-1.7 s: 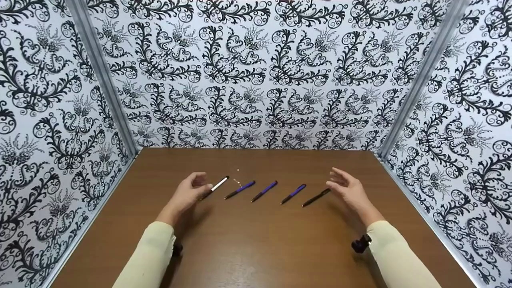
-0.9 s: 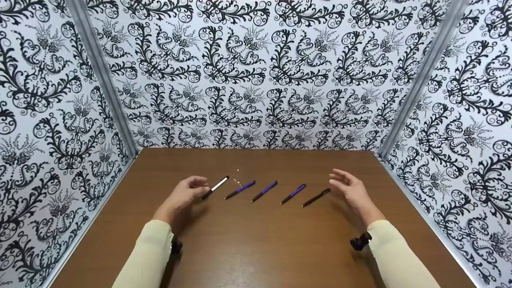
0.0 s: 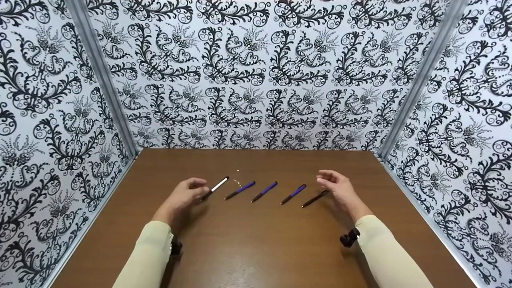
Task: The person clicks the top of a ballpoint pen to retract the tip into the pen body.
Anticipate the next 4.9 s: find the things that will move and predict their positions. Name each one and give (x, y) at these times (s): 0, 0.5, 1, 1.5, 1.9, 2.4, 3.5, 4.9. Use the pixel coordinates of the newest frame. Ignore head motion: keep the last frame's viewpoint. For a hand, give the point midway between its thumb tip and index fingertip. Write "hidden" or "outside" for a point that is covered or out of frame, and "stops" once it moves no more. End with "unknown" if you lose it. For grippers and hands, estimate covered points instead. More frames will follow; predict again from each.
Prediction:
right hand: (320, 178) (312, 175) (303, 173) (292, 174) (287, 173) (280, 174) (265, 175) (244, 177)

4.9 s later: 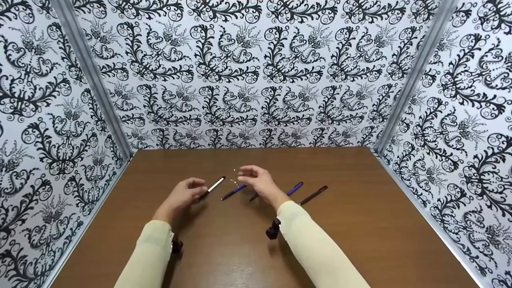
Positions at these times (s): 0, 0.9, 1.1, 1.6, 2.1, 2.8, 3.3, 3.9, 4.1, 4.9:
white pen with black grip: (212, 188) (212, 188) (212, 188) (212, 188) (213, 187) (213, 188) (214, 184) (220, 174) (223, 173) (230, 171)
left hand: (207, 189) (209, 192) (209, 191) (211, 193) (211, 194) (211, 194) (212, 189) (218, 182) (221, 180) (229, 180)
right hand: (240, 176) (236, 178) (236, 178) (235, 178) (236, 178) (237, 178) (236, 178) (238, 171) (240, 168) (246, 159)

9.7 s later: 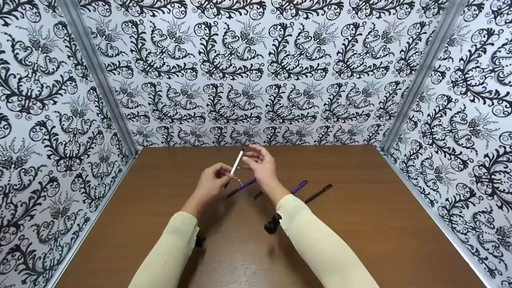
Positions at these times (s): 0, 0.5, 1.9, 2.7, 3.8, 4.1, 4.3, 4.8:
white pen with black grip: (235, 166) (231, 167) (218, 175) (214, 181) (213, 185) stops
left hand: (235, 176) (230, 178) (215, 183) (211, 188) (212, 192) stops
right hand: (248, 155) (251, 160) (254, 165) stops

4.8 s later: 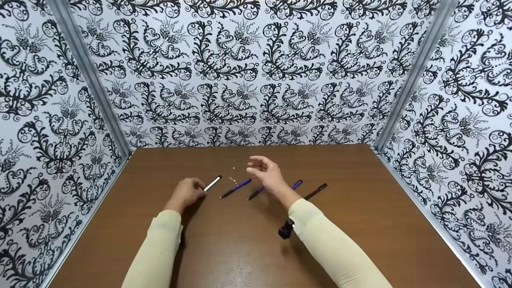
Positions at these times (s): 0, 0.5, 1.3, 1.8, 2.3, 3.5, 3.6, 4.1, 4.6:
blue pen with black grip: (236, 188) (236, 188) (236, 188) (236, 188) (237, 188) (237, 179) (238, 178) (241, 173) (242, 172)
left hand: (207, 194) (208, 188) (228, 188) (234, 190) (235, 193) (235, 187) (235, 186) (238, 182) (241, 181)

